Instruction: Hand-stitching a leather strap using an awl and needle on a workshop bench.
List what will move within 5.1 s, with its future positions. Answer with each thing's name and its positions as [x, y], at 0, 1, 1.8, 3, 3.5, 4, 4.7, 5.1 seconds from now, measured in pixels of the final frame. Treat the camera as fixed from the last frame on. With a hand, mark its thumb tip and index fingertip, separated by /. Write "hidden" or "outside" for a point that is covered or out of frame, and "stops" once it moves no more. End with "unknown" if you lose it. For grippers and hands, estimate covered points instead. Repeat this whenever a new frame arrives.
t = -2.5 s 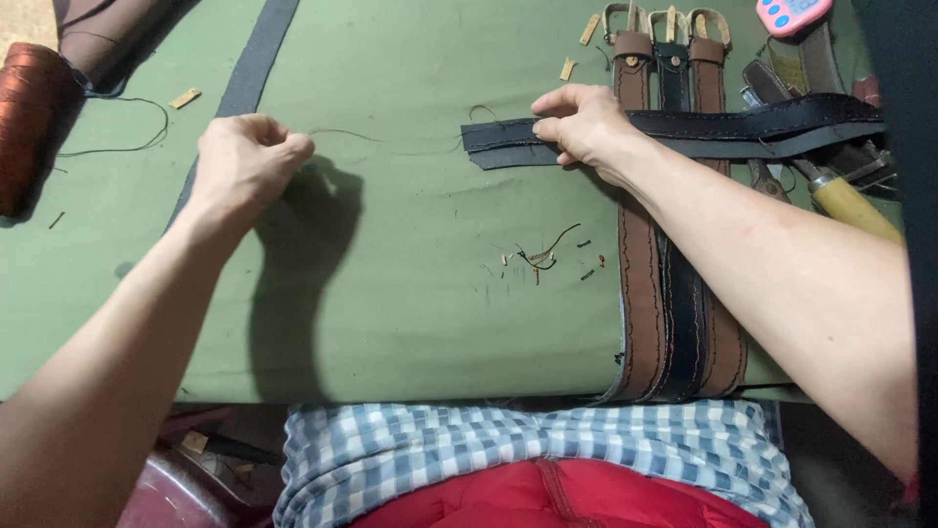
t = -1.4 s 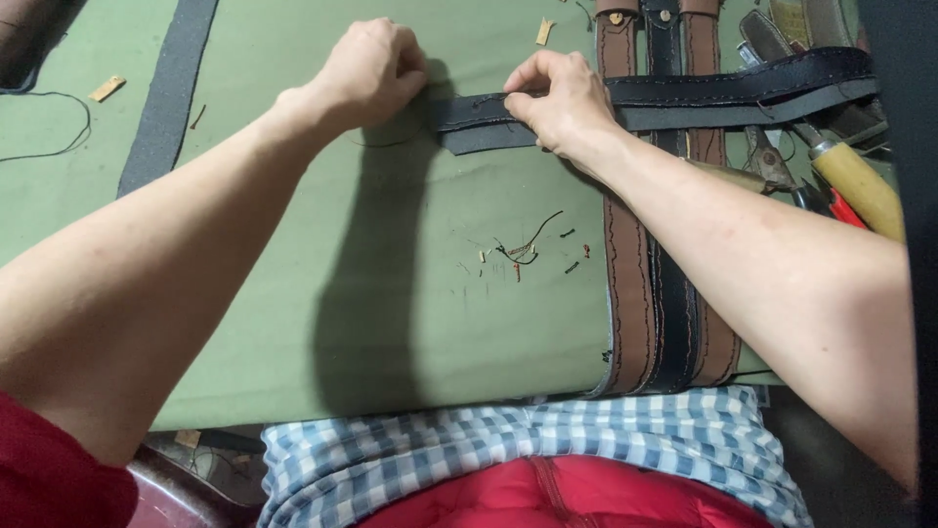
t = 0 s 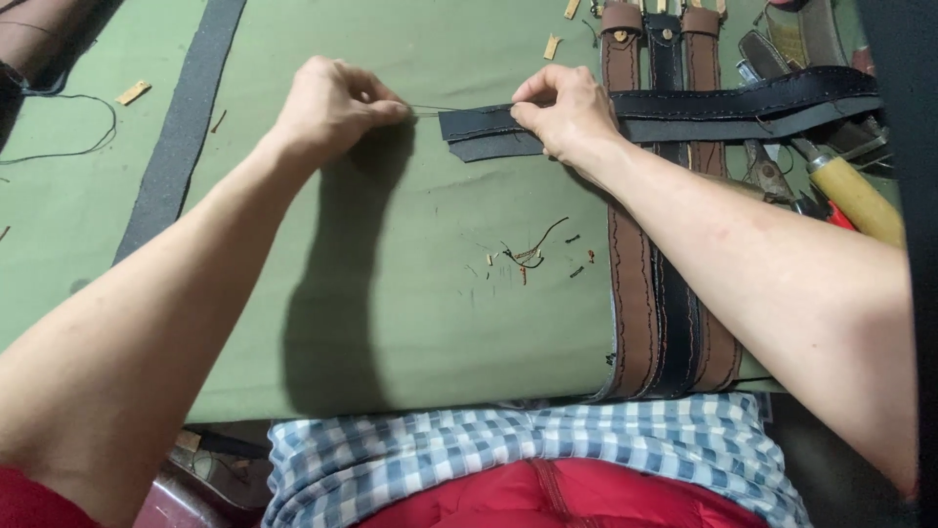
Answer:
brown stitching thread with needle: [421, 109] [364, 105] [364, 105] [357, 103] [357, 103] [357, 103] [352, 101] [446, 104]
left hand: [410, 111]/[397, 111] [486, 108]/[480, 106] [480, 107]/[475, 110] [478, 156]/[460, 119] [475, 157]/[452, 110] [476, 155]/[451, 103] [458, 120]/[454, 112] [456, 105]/[449, 108]
right hand: [514, 112]/[519, 104] [529, 110]/[521, 100] [504, 145]/[512, 99] [512, 179]/[504, 144] [511, 181]/[503, 143] [521, 162]/[512, 136] [521, 113]/[515, 86] [526, 107]/[517, 96]

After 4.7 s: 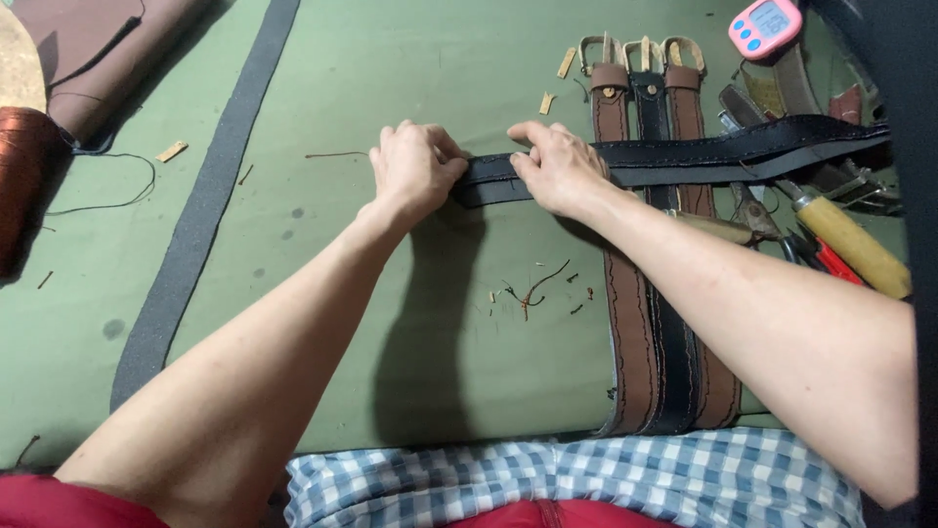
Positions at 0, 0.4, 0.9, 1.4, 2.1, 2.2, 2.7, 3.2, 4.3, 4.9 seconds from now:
wooden-handled awl: [709, 226] [709, 226] [709, 226] [709, 226] [709, 226] [702, 227] [670, 230] [544, 211] [522, 213] [515, 208]
brown stitching thread with needle: [363, 153] [448, 154] [403, 167] [392, 186] [388, 198] [388, 199] [372, 193] stops
left hand: [461, 167]/[457, 161] [458, 155]/[451, 157] [366, 168]/[377, 175] [442, 143]/[444, 140] [460, 164]/[463, 161] [461, 163]/[462, 161] [468, 167]/[459, 168] [463, 163]/[457, 165] [461, 157]/[467, 162] [471, 160]/[471, 163]
right hand: [518, 161]/[511, 136] [522, 155]/[514, 145] [505, 166]/[505, 153] [511, 165]/[506, 153] [514, 165]/[506, 148] [525, 154]/[516, 135] [653, 241]/[653, 223] [522, 168]/[512, 145] [502, 174]/[488, 143] [486, 170]/[478, 150]

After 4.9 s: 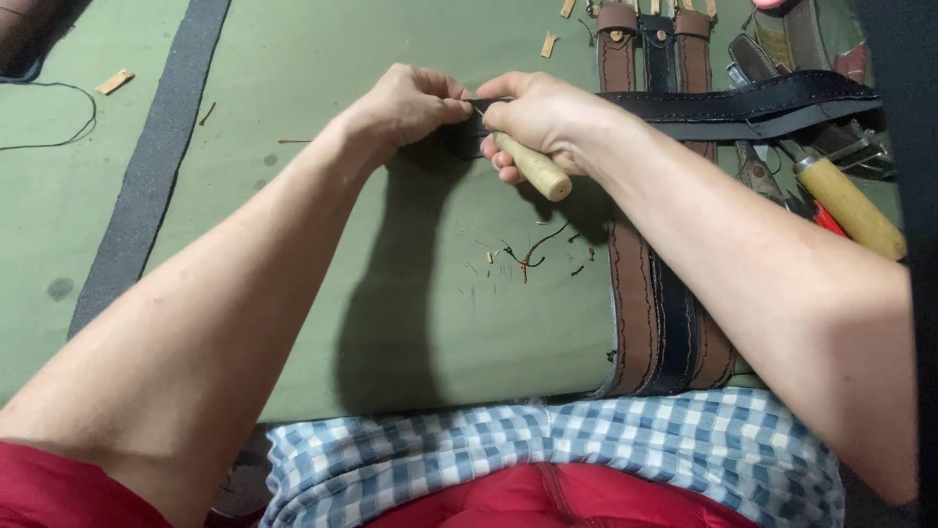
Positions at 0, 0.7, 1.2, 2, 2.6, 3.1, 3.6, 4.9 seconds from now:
wooden-handled awl: [526, 160] [526, 190] [513, 179] [503, 149] [503, 146] [508, 148] [499, 131] [498, 132]
brown stitching thread with needle: [303, 141] [303, 141] [303, 141] [303, 141] [303, 141] [456, 124] [466, 117] [465, 118]
left hand: [470, 107]/[470, 110] [466, 112]/[467, 113] [465, 110]/[469, 109] [467, 112]/[468, 112] [468, 108]/[469, 108] [438, 121]/[436, 131] [457, 103]/[470, 106] [452, 102]/[451, 103]
right hand: [488, 119]/[478, 96] [493, 131]/[482, 107] [478, 114]/[499, 87] [492, 149]/[493, 100] [493, 146]/[496, 80] [490, 138]/[500, 85] [508, 129]/[505, 92] [508, 132]/[505, 98]

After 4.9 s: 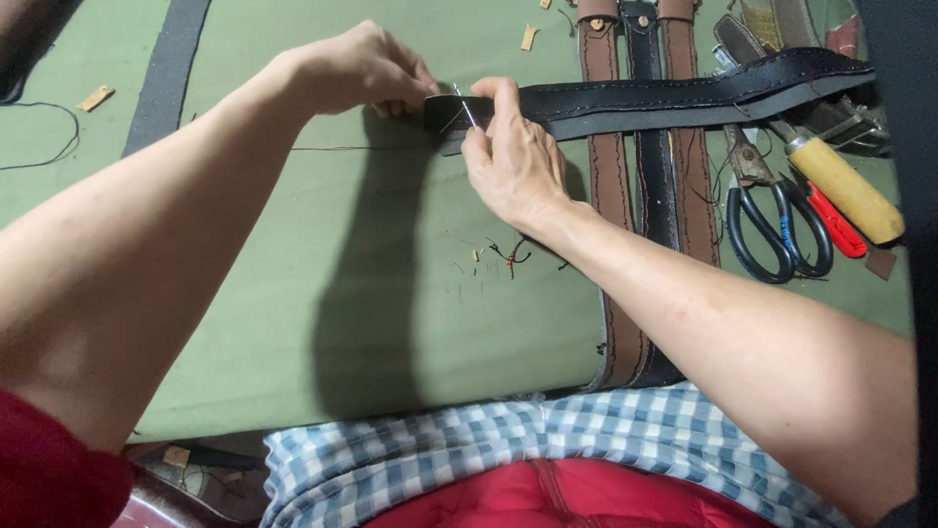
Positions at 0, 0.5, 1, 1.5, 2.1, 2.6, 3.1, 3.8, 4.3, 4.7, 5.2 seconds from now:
wooden-handled awl: [476, 129] [469, 130] [470, 128] [484, 185] [486, 171] [492, 187] [497, 199] [495, 197] [490, 172] [496, 192] [562, 184]
brown stitching thread with needle: [443, 117] [440, 98] [435, 105] [340, 152] [320, 144] [415, 71] [416, 70] [421, 71] [426, 82] [293, 149] [363, 117]
left hand: [431, 101]/[431, 102] [445, 98]/[441, 96] [452, 102]/[451, 104] [446, 99]/[447, 104] [439, 99]/[441, 109] [436, 96]/[436, 113] [437, 94]/[432, 113] [440, 94]/[436, 115] [440, 92]/[437, 112] [434, 90]/[438, 108] [429, 88]/[430, 104]
right hand: [485, 129]/[482, 94] [477, 129]/[479, 90] [472, 130]/[489, 95] [465, 123]/[466, 96] [460, 121]/[462, 110] [476, 150]/[461, 103] [470, 145]/[465, 90] [468, 132]/[470, 73] [467, 120]/[468, 65] [455, 144]/[487, 91] [549, 174]/[538, 126]

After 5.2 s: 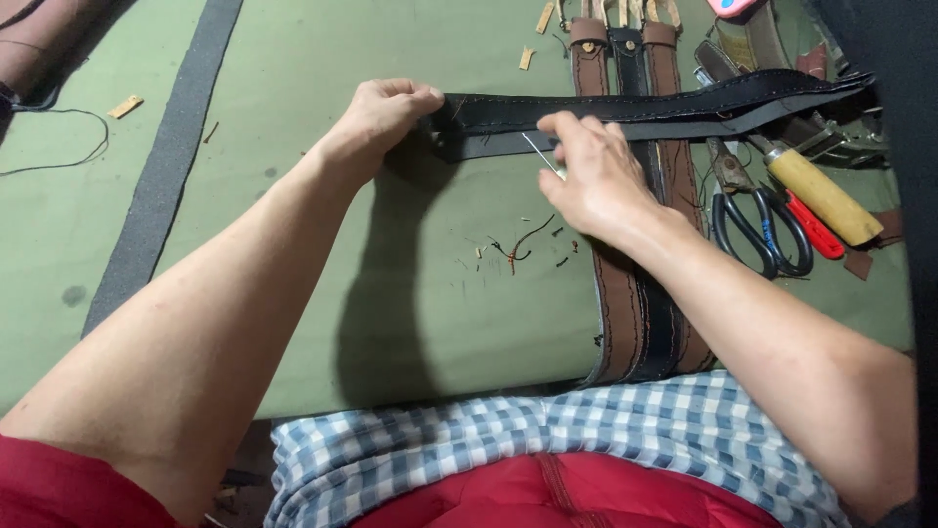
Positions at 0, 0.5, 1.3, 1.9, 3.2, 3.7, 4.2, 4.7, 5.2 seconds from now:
wooden-handled awl: [563, 175] [565, 184] [567, 199] stops
brown stitching thread with needle: [377, 123] [442, 95] [449, 92] [449, 93] [479, 91] [464, 90] [465, 89] [471, 92] [474, 86]
left hand: [439, 97]/[439, 112] [441, 90]/[443, 105] [436, 94]/[440, 100] [417, 101]/[431, 95] [441, 104]/[450, 94] [441, 102]/[450, 97] [438, 103]/[448, 92] stops
right hand: [550, 173]/[539, 131] [447, 116]/[459, 120] [485, 130]/[469, 114] [441, 157]/[444, 142] [496, 94]/[502, 94] [471, 89]/[480, 98] [472, 94]/[477, 100] [478, 107]/[484, 109] [486, 102]/[483, 104]

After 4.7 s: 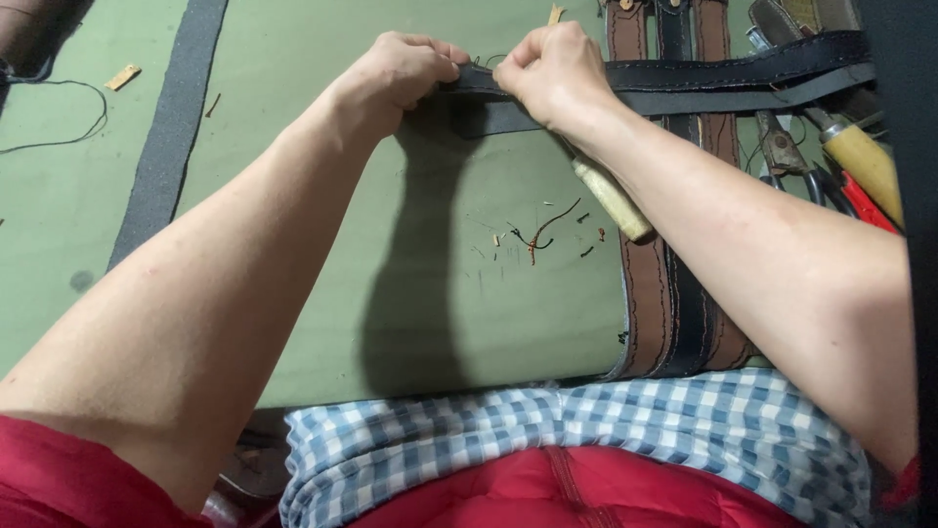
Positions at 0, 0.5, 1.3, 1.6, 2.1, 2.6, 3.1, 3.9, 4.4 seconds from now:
left hand: [448, 74]/[467, 65] [447, 72]/[468, 67] [452, 72]/[468, 64] [449, 72]/[467, 64] [458, 69]/[470, 67] [457, 68]/[467, 65] [458, 68]/[468, 67] [465, 61]/[469, 65] [465, 44]/[462, 57]
right hand: [500, 78]/[506, 80] [509, 72]/[506, 74] [497, 72]/[499, 74] [500, 70]/[499, 71] [489, 73]/[494, 76] [493, 85]/[492, 86] [494, 79]/[497, 79] [488, 67]/[492, 70] [542, 62]/[531, 49]

